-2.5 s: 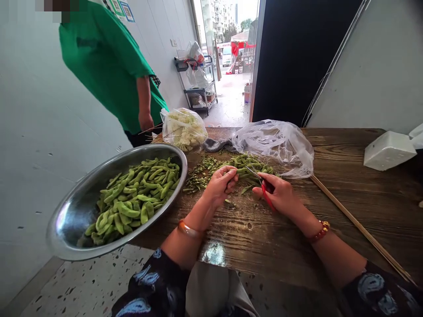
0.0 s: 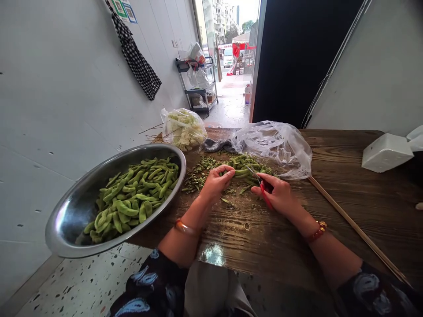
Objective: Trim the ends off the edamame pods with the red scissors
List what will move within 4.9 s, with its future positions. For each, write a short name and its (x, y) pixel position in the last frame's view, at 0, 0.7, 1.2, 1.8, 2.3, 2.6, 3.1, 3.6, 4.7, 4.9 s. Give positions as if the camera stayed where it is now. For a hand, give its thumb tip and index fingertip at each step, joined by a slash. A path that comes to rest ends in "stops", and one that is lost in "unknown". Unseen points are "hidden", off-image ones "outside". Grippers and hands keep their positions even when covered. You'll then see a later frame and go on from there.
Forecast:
green edamame pod: (227, 173) (239, 175) (237, 174) (242, 181) (241, 185) (227, 171) hidden hidden hidden hidden
green edamame pod: hidden hidden hidden hidden hidden hidden hidden (228, 172) (236, 178) (240, 180)
left hand: (238, 171)/(234, 173) (245, 175)/(245, 179) (243, 173)/(239, 179) (250, 181)/(251, 187) (252, 185)/(252, 191) (233, 171)/(232, 177) (221, 172)/(222, 173) (238, 171)/(232, 173) (247, 177)/(241, 180) (251, 181)/(245, 185)
right hand: (253, 189)/(254, 176) (250, 190)/(252, 179) (249, 192)/(251, 182) (250, 193)/(251, 181) (251, 195)/(250, 189) (251, 191)/(252, 183) (251, 191)/(252, 182) (254, 187)/(254, 177) (257, 183)/(257, 174) (259, 182)/(257, 174)

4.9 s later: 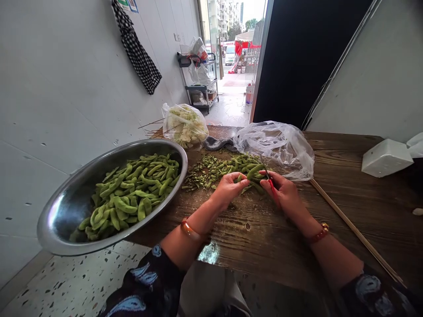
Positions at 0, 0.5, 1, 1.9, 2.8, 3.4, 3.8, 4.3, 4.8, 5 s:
red-handled scissors: (270, 182) (262, 189) (261, 189) (262, 188) (266, 187) (264, 187) (265, 187) (265, 187) (265, 187) (269, 181)
green edamame pod: hidden hidden hidden hidden hidden (223, 170) (224, 172) (228, 171) (246, 177) (247, 175)
left hand: (255, 181)/(247, 185) (255, 183)/(251, 185) (255, 185)/(251, 190) (244, 173)/(240, 175) (223, 160)/(217, 165) (227, 174)/(227, 175) (229, 174)/(228, 176) (239, 173)/(236, 177) (244, 176)/(240, 179) (243, 173)/(242, 177)
right hand: (261, 182)/(260, 174) (253, 192)/(254, 180) (253, 192)/(253, 181) (253, 191)/(253, 180) (257, 186)/(257, 179) (257, 187)/(255, 178) (256, 187)/(256, 178) (256, 187)/(256, 177) (256, 187)/(256, 179) (261, 182)/(261, 174)

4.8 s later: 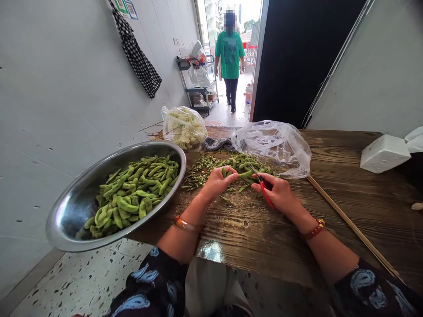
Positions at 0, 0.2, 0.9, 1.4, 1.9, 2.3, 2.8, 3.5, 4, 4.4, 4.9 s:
left hand: (240, 175)/(237, 178) (239, 172)/(238, 175) (242, 171)/(244, 175) (249, 176)/(249, 180) (253, 183)/(249, 193) (254, 185)/(253, 192) (247, 179)/(240, 189) (191, 163)/(192, 156) (222, 166)/(223, 166) (231, 169)/(230, 170) (245, 174)/(238, 173)
right hand: (252, 185)/(253, 177) (257, 180)/(258, 173) (250, 188)/(251, 178) (251, 188)/(253, 177) (249, 194)/(249, 181) (249, 194)/(249, 186) (251, 192)/(252, 183) (254, 186)/(254, 178) (254, 182)/(254, 175) (256, 180)/(255, 174) (253, 184)/(255, 174)

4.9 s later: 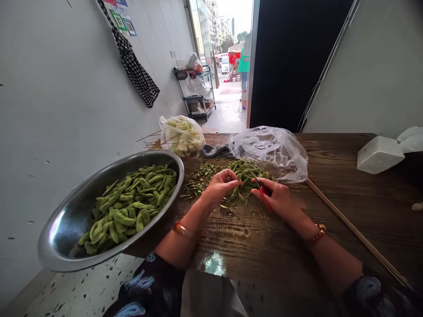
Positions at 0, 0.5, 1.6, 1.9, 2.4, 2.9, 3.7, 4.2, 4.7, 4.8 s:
red-handled scissors: (261, 190) (256, 192) (255, 196) (255, 195) (255, 197) (254, 195) (256, 195) (255, 195) (258, 190) (258, 190)
left hand: (243, 181)/(237, 180) (239, 181)/(241, 182) (250, 190)/(248, 190) (248, 189)/(246, 188) (248, 190)/(247, 189) (247, 188)/(245, 189) (246, 187)/(248, 189) (246, 188)/(245, 195) (238, 180)/(233, 179) (237, 180)/(233, 179)
right hand: (253, 190)/(254, 180) (249, 198)/(250, 184) (246, 202)/(246, 188) (247, 199)/(247, 188) (246, 203)/(246, 188) (245, 200)/(245, 190) (247, 202)/(247, 187) (247, 200)/(247, 190) (250, 195)/(250, 182) (249, 196)/(250, 183)

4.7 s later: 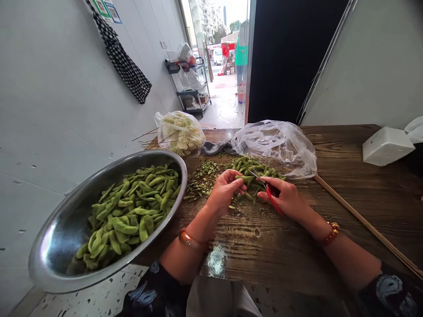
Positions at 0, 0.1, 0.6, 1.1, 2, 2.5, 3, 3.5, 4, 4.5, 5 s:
red-handled scissors: (267, 188) (267, 188) (265, 193) (263, 193) (268, 192) (267, 190) (264, 193) (262, 196) (264, 196) (266, 191) (267, 189)
green edamame pod: hidden hidden hidden hidden hidden (241, 178) (243, 183) (249, 190) (248, 188) (242, 178) (248, 181)
left hand: (247, 179)/(241, 178) (246, 180)/(240, 178) (254, 185)/(247, 183) (252, 182)/(245, 183) (240, 191)/(238, 188) (244, 179)/(246, 184) (253, 186)/(243, 186) (260, 195)/(256, 195) (256, 191)/(256, 192) (248, 180)/(246, 183) (248, 180)/(247, 180)
right hand: (259, 194)/(258, 181) (258, 196)/(258, 182) (256, 197)/(257, 184) (256, 198)/(254, 188) (258, 194)/(257, 184) (257, 194)/(257, 184) (256, 198)/(256, 185) (255, 203)/(253, 188) (256, 201)/(254, 192) (258, 196)/(256, 185) (258, 195)/(257, 183)

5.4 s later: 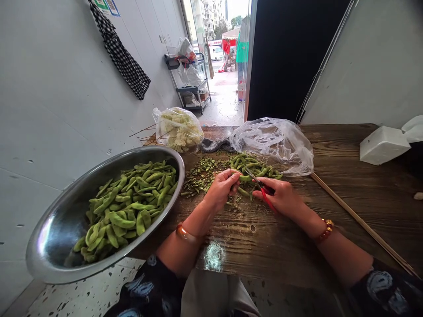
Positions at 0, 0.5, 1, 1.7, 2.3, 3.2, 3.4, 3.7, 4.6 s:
green edamame pod: hidden hidden (242, 182) (241, 179) (244, 184) (244, 179) (242, 175) (238, 173) (245, 183)
left hand: (243, 175)/(241, 178) (246, 180)/(241, 183) (243, 186)/(242, 185) (247, 179)/(248, 185) (254, 187)/(255, 187) (244, 175)/(242, 178) (242, 174)/(238, 175) (240, 173)/(235, 173) (253, 184)/(250, 189)

